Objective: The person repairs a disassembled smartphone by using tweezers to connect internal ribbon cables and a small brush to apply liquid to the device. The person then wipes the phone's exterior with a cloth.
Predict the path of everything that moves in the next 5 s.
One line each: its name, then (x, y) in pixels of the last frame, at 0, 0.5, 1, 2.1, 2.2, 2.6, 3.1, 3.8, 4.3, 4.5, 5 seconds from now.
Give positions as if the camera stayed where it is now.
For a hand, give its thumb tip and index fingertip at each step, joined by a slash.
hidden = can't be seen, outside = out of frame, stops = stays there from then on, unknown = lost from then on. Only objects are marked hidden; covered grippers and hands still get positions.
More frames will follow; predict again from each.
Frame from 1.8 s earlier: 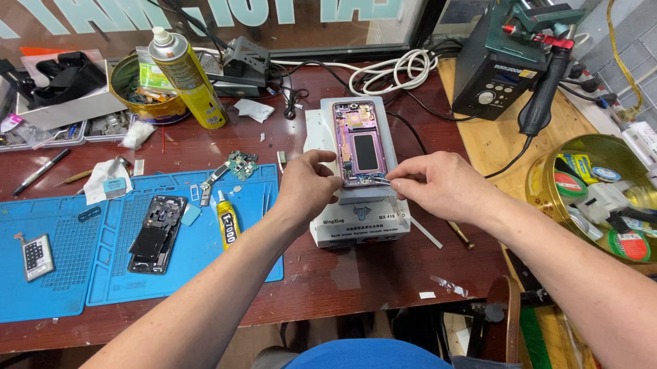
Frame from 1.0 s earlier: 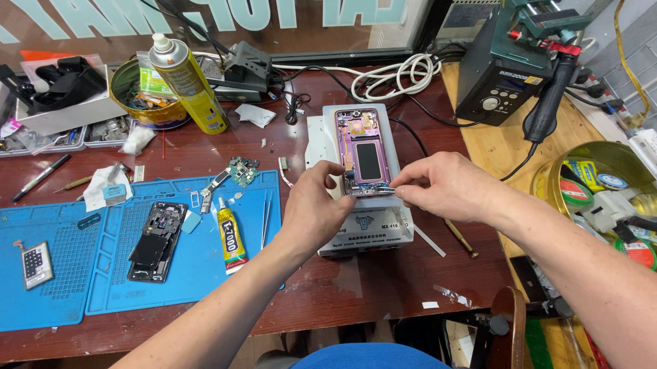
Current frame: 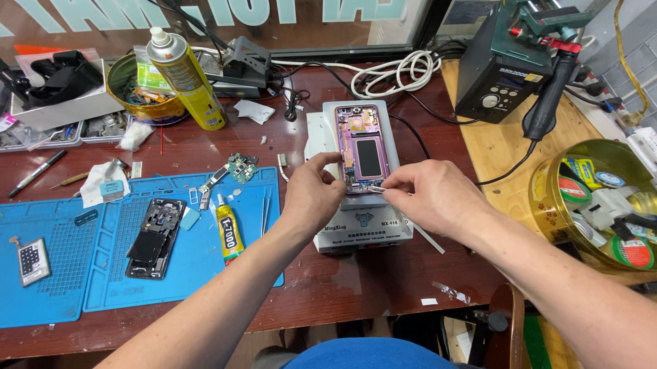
curved metal tweezers: (382, 190) (382, 194) (399, 178) (391, 191) (397, 186) (400, 183) (400, 167) (355, 186) (397, 165) (396, 172) (387, 187)
left hand: (339, 184)/(339, 157) (338, 184)/(337, 156) (341, 187)/(333, 157) (353, 201)/(345, 167) (352, 201)/(344, 170) (348, 196)/(341, 175) (344, 192)/(334, 166) stops
right hand: (387, 196)/(387, 187) (380, 198)/(382, 190) (404, 181)/(398, 171) (394, 190)/(395, 191) (397, 191)/(396, 186) (396, 188)/(393, 176) (389, 183)/(380, 150) (376, 189)/(350, 161) (389, 179)/(387, 160) (384, 184)/(381, 166) (384, 198)/(380, 181)

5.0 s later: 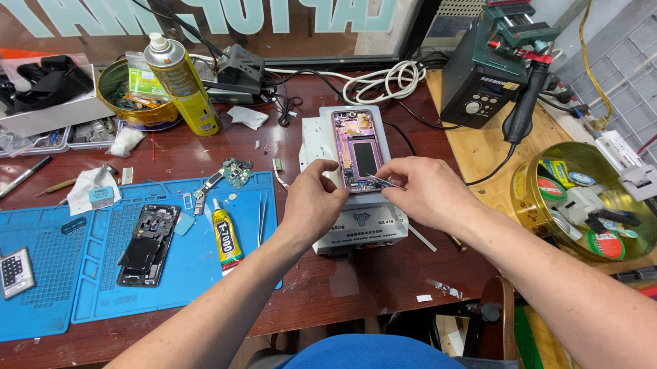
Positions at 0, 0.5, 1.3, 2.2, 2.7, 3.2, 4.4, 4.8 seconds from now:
curved metal tweezers: (388, 183) (410, 177) (403, 181) (402, 186) (409, 187) (398, 183) (396, 192) (399, 190)
left hand: (346, 190)/(334, 165) (352, 194)/(344, 171) (374, 196)/(363, 180) (370, 196)/(365, 184) (376, 190)/(366, 185) (370, 194)/(364, 189) (372, 194)/(377, 180) (374, 192)/(379, 172)
right hand: (386, 193)/(381, 178) (409, 182)/(403, 171) (408, 187)/(401, 177) (406, 195)/(400, 190) (406, 192)/(400, 181) (406, 186)/(400, 184) (402, 200)/(394, 191) (401, 197)/(392, 187)

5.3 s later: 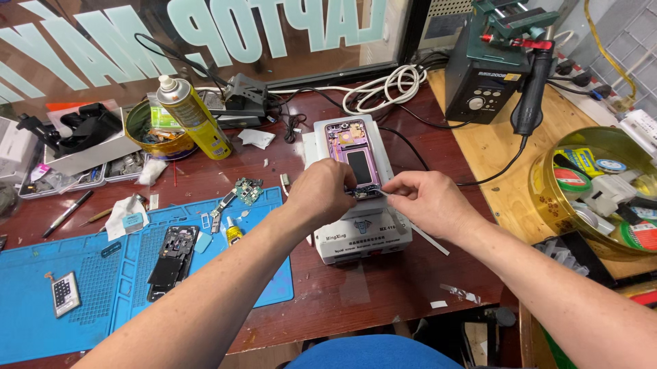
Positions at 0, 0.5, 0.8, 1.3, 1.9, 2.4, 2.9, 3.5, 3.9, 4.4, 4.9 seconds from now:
curved metal tweezers: (386, 193) (383, 195) (384, 195) (392, 196) (383, 193) (372, 194) (374, 202) (375, 193) (372, 193) (371, 194) (368, 201)
left hand: (349, 202)/(350, 188) (344, 203)/(349, 188) (344, 202)/(350, 189) (348, 204)/(349, 192) (331, 184)/(302, 160) (333, 186)/(311, 164) (335, 188)/(314, 166) (316, 196)/(320, 189) (329, 198)/(332, 196) (333, 200)/(335, 197) (336, 199)/(336, 197)
right hand: (391, 201)/(386, 191) (385, 204)/(380, 194) (385, 203)/(379, 194) (396, 206)/(391, 197) (385, 198)/(383, 189) (383, 199)/(380, 196) (377, 207)/(379, 204) (382, 195)/(380, 190) (380, 193)/(380, 191) (377, 195)/(379, 192) (375, 206)/(375, 203)

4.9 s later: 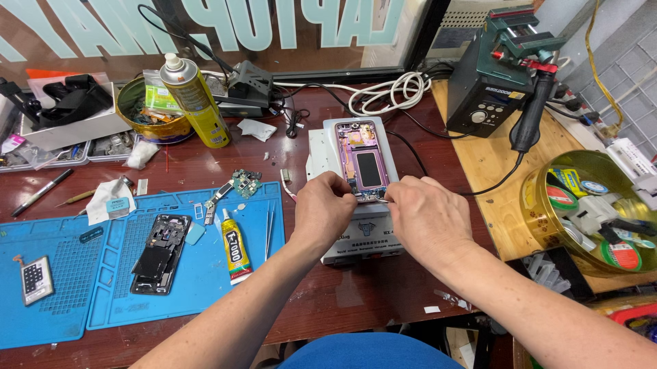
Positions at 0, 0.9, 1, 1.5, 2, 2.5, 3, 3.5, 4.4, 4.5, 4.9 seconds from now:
curved metal tweezers: (385, 202) (378, 197) (374, 196) (380, 197) (374, 195) (374, 203) (398, 181) (403, 166) (395, 170) (397, 171) (394, 176)
left hand: (349, 197)/(347, 194) (348, 195)/(347, 192) (349, 196)/(347, 194) (345, 190)/(337, 189) (349, 196)/(330, 178) (350, 195)/(331, 178) (338, 198)/(329, 177) (336, 200)/(329, 181) (352, 200)/(338, 180) stops
right hand: (391, 207)/(392, 204) (391, 197)/(386, 197) (391, 198)/(386, 200) (387, 200)/(386, 195) (383, 196)/(382, 197) (381, 209)/(383, 205) (389, 197)/(386, 177) (388, 186)/(386, 181) (377, 187)/(375, 182) (377, 186)/(379, 179) (382, 193)/(386, 181)

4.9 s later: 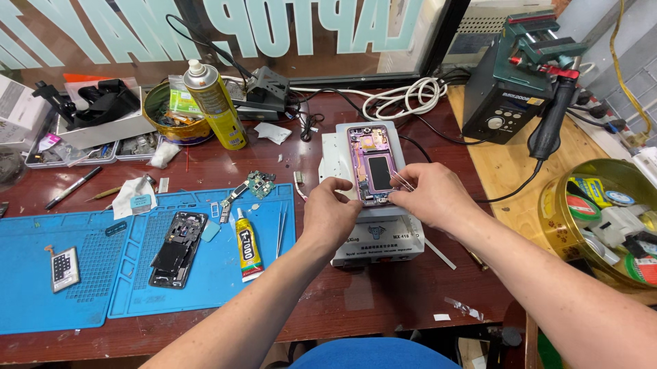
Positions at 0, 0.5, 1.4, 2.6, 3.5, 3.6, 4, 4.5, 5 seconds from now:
curved metal tweezers: (404, 181) (410, 176) (410, 176) (408, 186) (378, 167) (374, 169) (375, 163) (392, 177) (385, 170)
left hand: (358, 204)/(349, 188) (362, 204)/(351, 189) (363, 203)/(353, 190) (358, 190)/(363, 168) (376, 207)/(348, 156) (374, 205)/(345, 154) (374, 203)/(357, 167) (366, 203)/(349, 175) (365, 201)/(348, 179)
right hand: (391, 198)/(396, 186) (393, 195)/(396, 189) (396, 191)/(396, 184) (391, 195)/(391, 189) (373, 176)/(365, 164) (375, 180)/(364, 168) (370, 173)/(368, 168) (385, 198)/(385, 183) (380, 191)/(383, 186)

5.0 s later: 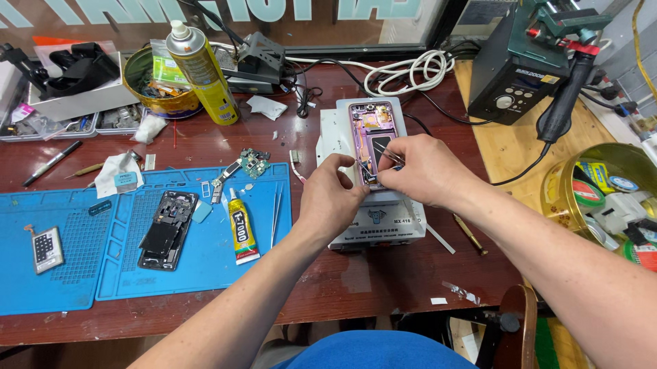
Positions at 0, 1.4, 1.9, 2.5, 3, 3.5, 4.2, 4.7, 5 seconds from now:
curved metal tweezers: (390, 155) (384, 161) (401, 160) (397, 193) (384, 191) (316, 199) hidden hidden hidden
brass precision screwdriver: (469, 233) (469, 233) (469, 233) (469, 233) (469, 233) (469, 233) (468, 234) (485, 152) (403, 173)
left hand: (367, 188)/(350, 163) (365, 193)/(349, 164) (361, 189)/(351, 164) (362, 193)/(350, 155) (374, 198)/(381, 198) (308, 170)/(315, 174) (337, 189)/(334, 188) (356, 197)/(348, 182) (364, 198)/(354, 178)
right hand: (384, 177)/(386, 172) (376, 185)/(382, 179) (379, 186)/(390, 160) (395, 200)/(390, 181) (389, 194)/(387, 187) (457, 171)/(453, 168) (473, 243)/(473, 238) (498, 141)/(488, 142) (403, 160)/(401, 149)

